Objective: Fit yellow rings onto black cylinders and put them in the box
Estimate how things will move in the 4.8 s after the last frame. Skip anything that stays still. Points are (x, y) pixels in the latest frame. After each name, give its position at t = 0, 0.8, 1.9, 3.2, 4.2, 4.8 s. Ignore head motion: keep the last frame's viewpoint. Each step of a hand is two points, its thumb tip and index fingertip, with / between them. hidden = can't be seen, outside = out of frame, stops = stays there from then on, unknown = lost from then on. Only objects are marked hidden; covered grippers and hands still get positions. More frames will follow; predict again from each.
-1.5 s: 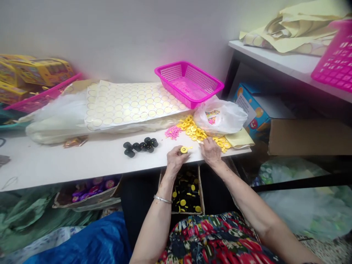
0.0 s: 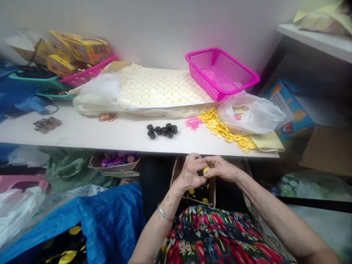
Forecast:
black cylinder with yellow ring: (206, 172) (178, 169) hidden hidden hidden hidden
black cylinder: (151, 135) (151, 135) (150, 132) (194, 140) stops
left hand: (206, 174)/(207, 173) (170, 168)/(175, 156) (156, 135)/(150, 132) (198, 145)/(194, 139) stops
right hand: (204, 176)/(199, 168) (177, 176)/(174, 162) (187, 184)/(187, 181) (196, 129)/(194, 132) (201, 133)/(200, 134) (197, 138)/(196, 141)

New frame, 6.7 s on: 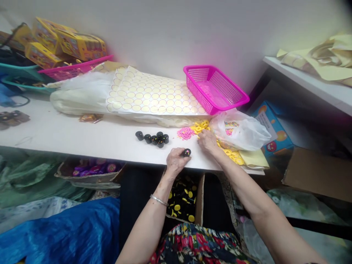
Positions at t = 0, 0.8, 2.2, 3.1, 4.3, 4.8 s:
black cylinder: (186, 153) (187, 148) (188, 155) (189, 160) (199, 190) hidden
yellow ring: hidden (207, 141) hidden (190, 158) (199, 188) (170, 197)
left hand: (190, 158)/(187, 152) (193, 148)/(192, 143) (189, 147)/(189, 148) (197, 165)/(193, 154) (199, 194)/(202, 188) (165, 147)/(160, 145)
right hand: (199, 140)/(198, 140) (206, 140)/(210, 141) (187, 150)/(187, 154) (189, 150)/(192, 155) (196, 196)/(189, 182) (182, 205)/(176, 207)

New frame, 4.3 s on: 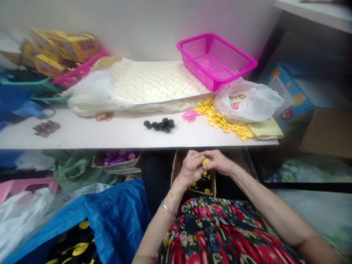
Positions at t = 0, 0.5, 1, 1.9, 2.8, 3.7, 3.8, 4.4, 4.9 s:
yellow ring: (206, 161) (183, 174) (183, 171) hidden hidden hidden hidden hidden hidden
black cylinder: (168, 129) (165, 128) (168, 130) (185, 130) stops
yellow ring: hidden hidden hidden hidden hidden hidden (205, 123) (193, 136) (186, 128)
left hand: (205, 166)/(208, 162) (170, 131)/(165, 130) (174, 131)/(170, 129) (191, 133)/(187, 130) (189, 133)/(187, 130) (189, 135)/(183, 127) (186, 133)/(180, 127) (194, 134)/(192, 135) (178, 127)/(180, 130)
right hand: (203, 168)/(196, 158) (194, 179)/(189, 181) (192, 178)/(191, 178) (188, 126)/(187, 128) (186, 130)/(187, 132) (207, 123)/(205, 125) (203, 122)/(205, 125) (193, 139)/(194, 135) (187, 131)/(188, 130)

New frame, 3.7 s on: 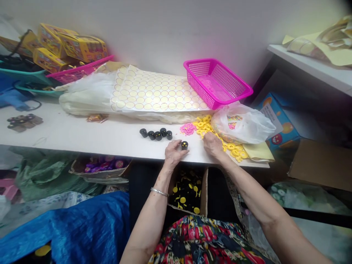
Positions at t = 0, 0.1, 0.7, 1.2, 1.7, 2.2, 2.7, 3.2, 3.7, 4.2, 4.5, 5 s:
black cylinder: (184, 145) (184, 146) (184, 146) (184, 146) (184, 147) (184, 148) (187, 150) (209, 167) (210, 169) (205, 173) (199, 174) (196, 176)
yellow ring: hidden (204, 140) (192, 152) (184, 143) (185, 146) (185, 146) (188, 147) (208, 165) (210, 168) (205, 172) (200, 174) (198, 175)
left hand: (187, 150)/(182, 141) (184, 148)/(179, 140) (193, 150)/(191, 151) (177, 140)/(178, 143) (185, 140)/(185, 141) (184, 140)/(184, 142) (193, 152)/(189, 145) (207, 166)/(209, 162) (210, 172)/(212, 170) (206, 176)/(207, 175) (201, 177)/(202, 174) (201, 179)/(201, 178)
right hand: (205, 140)/(203, 141) (202, 138)/(204, 142) (192, 156)/(193, 151) (185, 146)/(186, 145) (183, 142)/(183, 145) (182, 140)/(184, 143) (193, 140)/(191, 145) (212, 174)/(203, 157) (208, 174)/(203, 163) (203, 179)/(198, 169) (198, 181)/(193, 170) (194, 180)/(192, 172)

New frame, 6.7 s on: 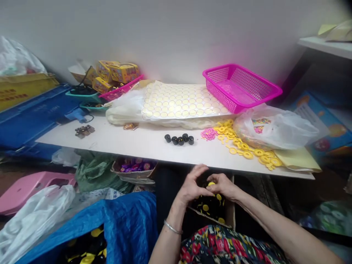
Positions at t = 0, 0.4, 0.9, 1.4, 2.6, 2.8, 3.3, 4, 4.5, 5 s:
black cylinder: (211, 186) (205, 176) (217, 185) (230, 195) (234, 194) (234, 196) (226, 185) (215, 192) hidden hidden
yellow ring: (211, 185) (206, 178) (220, 191) (233, 203) (236, 194) (237, 197) (227, 183) (218, 192) (199, 194) hidden
black cylinder: (175, 140) (175, 140) (175, 140) (175, 140) (175, 140) (175, 140) (175, 140) (175, 140) (175, 140) (184, 143)
left hand: (214, 195)/(210, 171) (208, 190)/(206, 169) (224, 197)/(217, 178) (241, 209)/(231, 191) (237, 201)/(234, 191) (236, 201)/(237, 193) (228, 190)/(224, 180) (219, 199)/(216, 188) (175, 149)/(171, 145) unknown
right hand: (207, 189)/(207, 183) (203, 181)/(202, 171) (219, 201)/(218, 176) (231, 209)/(229, 190) (237, 201)/(234, 187) (239, 203)/(234, 192) (232, 198)/(227, 177) (216, 195)/(213, 190) (206, 205)/(203, 203) (215, 187)/(214, 188)

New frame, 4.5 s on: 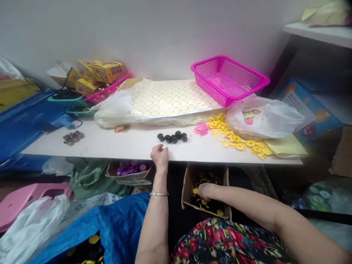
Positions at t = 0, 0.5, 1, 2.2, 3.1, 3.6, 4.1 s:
black cylinder: (168, 139) (177, 141) (187, 144) (199, 145) stops
right hand: (203, 201)/(199, 199) (209, 183)/(209, 184) (212, 138)/(211, 139) (209, 140)/(208, 144) (208, 143)/(207, 144) (208, 142)/(208, 144) (202, 142)/(202, 145)

